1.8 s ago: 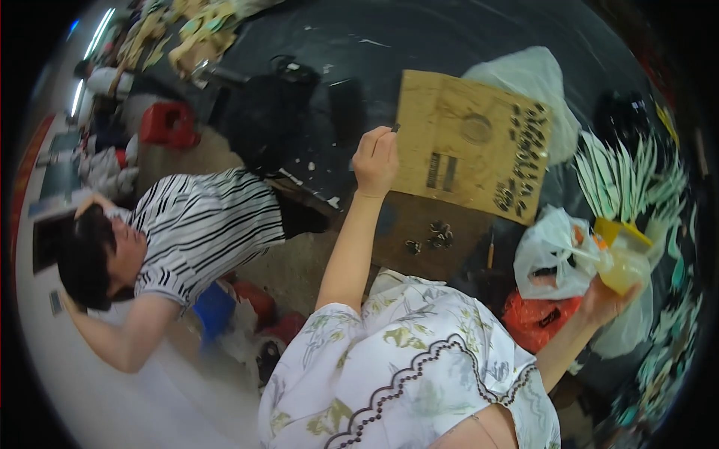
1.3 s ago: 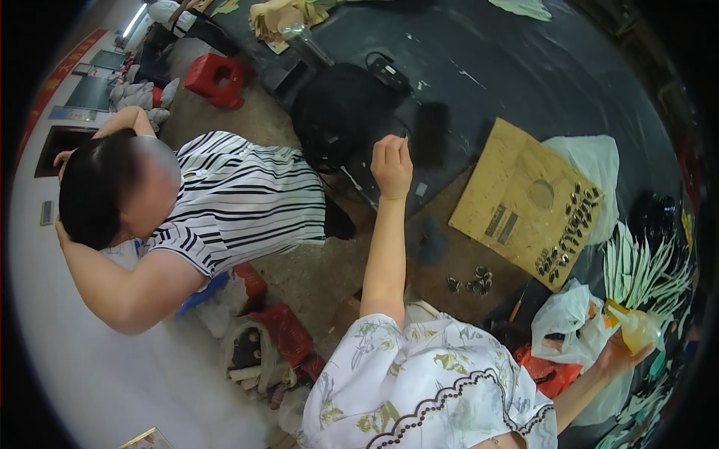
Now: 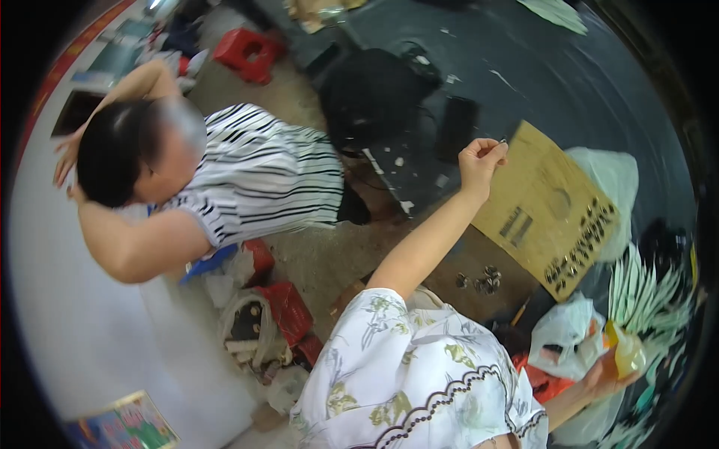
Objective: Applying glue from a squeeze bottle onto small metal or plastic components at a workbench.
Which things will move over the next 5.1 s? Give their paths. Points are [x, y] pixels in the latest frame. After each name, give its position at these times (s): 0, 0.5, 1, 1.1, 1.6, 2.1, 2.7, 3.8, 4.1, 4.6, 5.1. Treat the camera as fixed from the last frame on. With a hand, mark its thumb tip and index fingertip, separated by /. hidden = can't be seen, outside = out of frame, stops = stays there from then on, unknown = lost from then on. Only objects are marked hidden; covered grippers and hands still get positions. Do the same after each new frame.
squeeze bottle of yellow glue: [628, 354] [608, 379] [610, 370] [608, 350] [595, 316] [606, 322] [609, 327] [636, 375] stops
small black metal clip: [503, 143] [567, 229] stops
small black metal clip: hidden hidden hidden hidden hidden [601, 283] [600, 295] [609, 310] [612, 309] [615, 315] [617, 316]
left hand: [504, 146]/[499, 145] [560, 230]/[562, 229] [567, 225]/[574, 226] [570, 235]/[577, 232] [591, 291]/[598, 287] [595, 290]/[605, 273] [600, 288]/[602, 285] [607, 307]/[610, 299] [604, 305]/[611, 303] [604, 312]/[611, 318] [608, 312]/[615, 317]
right hand: [636, 369]/[640, 346] [615, 397]/[620, 377] [617, 387]/[622, 358] [618, 364]/[619, 334] [611, 330]/[608, 305] [624, 334]/[619, 300] [629, 339]/[622, 305] [634, 414]/[654, 384] [640, 402]/[653, 375] [636, 414]/[650, 387] [637, 409]/[653, 380]

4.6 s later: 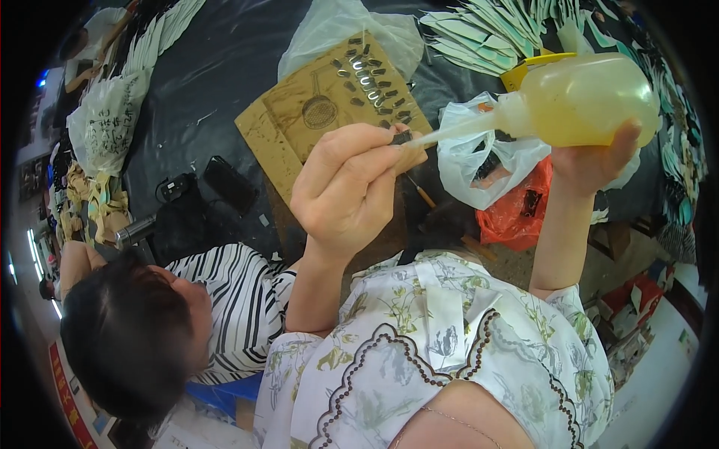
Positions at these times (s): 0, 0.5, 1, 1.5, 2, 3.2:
squeeze bottle of yellow glue: [582, 101] [579, 95] [585, 116] [580, 112] [572, 114] [565, 112]
small black metal clip: [402, 137] [406, 133] [256, 140] [262, 141] [276, 139] [290, 141]
left hand: [388, 154]/[393, 152] [395, 145]/[395, 144] [262, 148]/[260, 151] [266, 148]/[262, 153] [275, 149]/[270, 149] [283, 151]/[278, 151]
right hand: [640, 132]/[615, 79] [634, 124]/[606, 68] [620, 129]/[595, 93] [612, 124]/[587, 92] [604, 123]/[578, 93] [598, 118]/[576, 93]

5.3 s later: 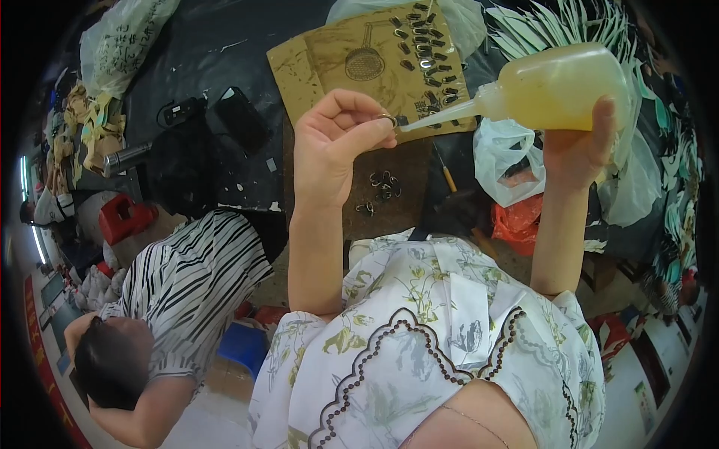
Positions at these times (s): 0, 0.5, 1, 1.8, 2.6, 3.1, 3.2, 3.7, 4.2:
squeeze bottle of yellow glue: [557, 89] [567, 94] [581, 91] [605, 151] [602, 148] [596, 148] [586, 143] [480, 132] [610, 124]
small black metal clip: hidden [403, 115] [413, 126] [408, 79] stops
small black metal clip: hidden hidden hidden hidden hidden [378, 168] [380, 162] [454, 111] [467, 100]
right hand: [613, 107]/[591, 67] [617, 105]/[593, 67] [636, 117]/[613, 70] [636, 160]/[619, 135] [633, 162]/[618, 138] [627, 163]/[611, 135] [620, 157]/[603, 131] [523, 119]/[477, 101] [646, 145]/[621, 103]

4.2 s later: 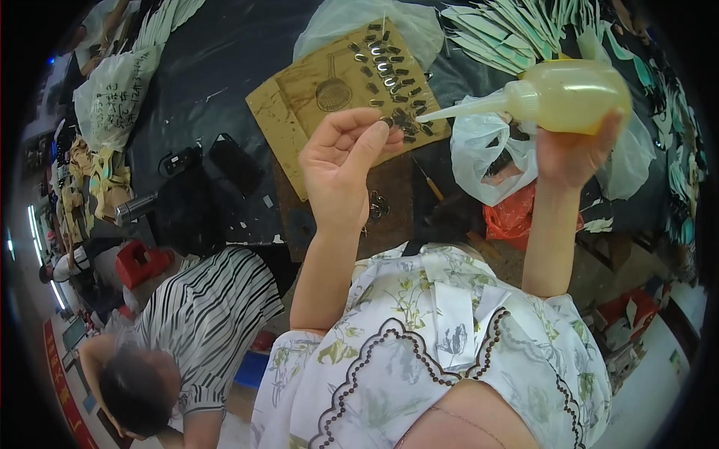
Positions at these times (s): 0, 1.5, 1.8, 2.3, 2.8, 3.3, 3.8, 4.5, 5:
squeeze bottle of yellow glue: [571, 97] [580, 99] [579, 93] [570, 92] [566, 96] [581, 127] [461, 119] [492, 110] [587, 94]
small black metal clip: [389, 121] [408, 139] [409, 144] [406, 144] [408, 142] [382, 114] stops
small black metal clip: hidden hidden hidden hidden hidden hidden [425, 117] [414, 105] [405, 124]
left hand: [378, 127]/[378, 116] [391, 150]/[389, 142] [392, 154]/[396, 153] [390, 155]/[393, 154] [390, 151]/[393, 148] [378, 121]/[379, 118] [437, 122]/[434, 109] [419, 108]/[414, 99] [392, 125]/[392, 116]
right hand: [614, 108]/[579, 71] [628, 117]/[596, 66] [634, 117]/[603, 64] [626, 112]/[597, 67] [620, 110]/[590, 66] [615, 131]/[585, 99] [501, 95]/[456, 89] [531, 91]/[480, 77] [642, 116]/[617, 73]

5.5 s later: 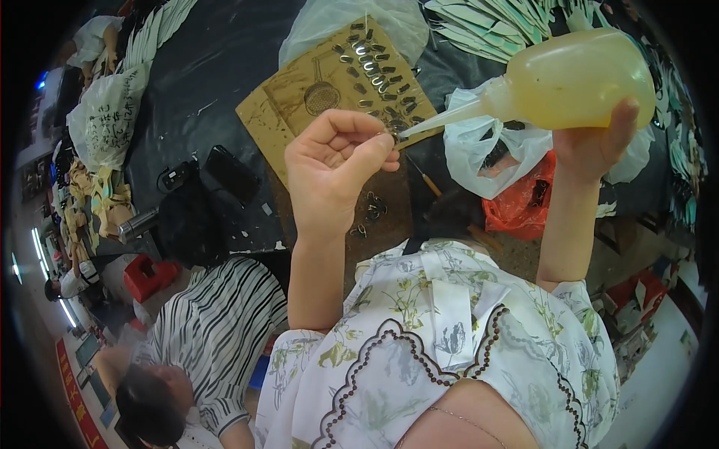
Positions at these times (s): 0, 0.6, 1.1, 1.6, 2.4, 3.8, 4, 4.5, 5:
squeeze bottle of yellow glue: [575, 81] [565, 82] [569, 82] [567, 78] [575, 109] [565, 99] [550, 93] [532, 94] [512, 96]
small black metal clip: [394, 137] [394, 127] [397, 129] [400, 130] [377, 125] [379, 129] hidden hidden hidden
right hand: [636, 114]/[606, 56] [616, 95]/[585, 53] [627, 99]/[600, 55] [624, 97]/[596, 54] [621, 117]/[595, 86] [599, 107]/[571, 79] [585, 96]/[553, 71] [568, 94]/[538, 72] [548, 94]/[517, 72]

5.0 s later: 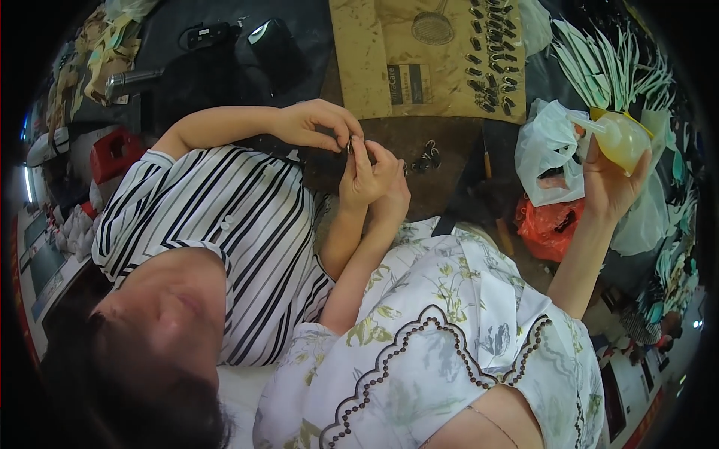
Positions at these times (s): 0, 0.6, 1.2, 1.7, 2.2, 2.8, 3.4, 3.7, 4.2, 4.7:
squeeze bottle of yellow glue: [621, 140] [637, 173] [634, 168] [634, 168] [634, 167] [632, 162] hidden hidden hidden [632, 159]
left hand: [401, 168]/[398, 157] [405, 179]/[400, 171] [405, 156]/[400, 152] [376, 161]/[380, 157] [375, 157]/[379, 149] [415, 156]/[415, 149] [415, 155]/[411, 148] [437, 164]/[435, 157] [448, 169]/[446, 162] [448, 169]/[448, 164]
right hand: [648, 159]/[632, 128] [659, 197]/[648, 162] [657, 188]/[644, 154] unknown

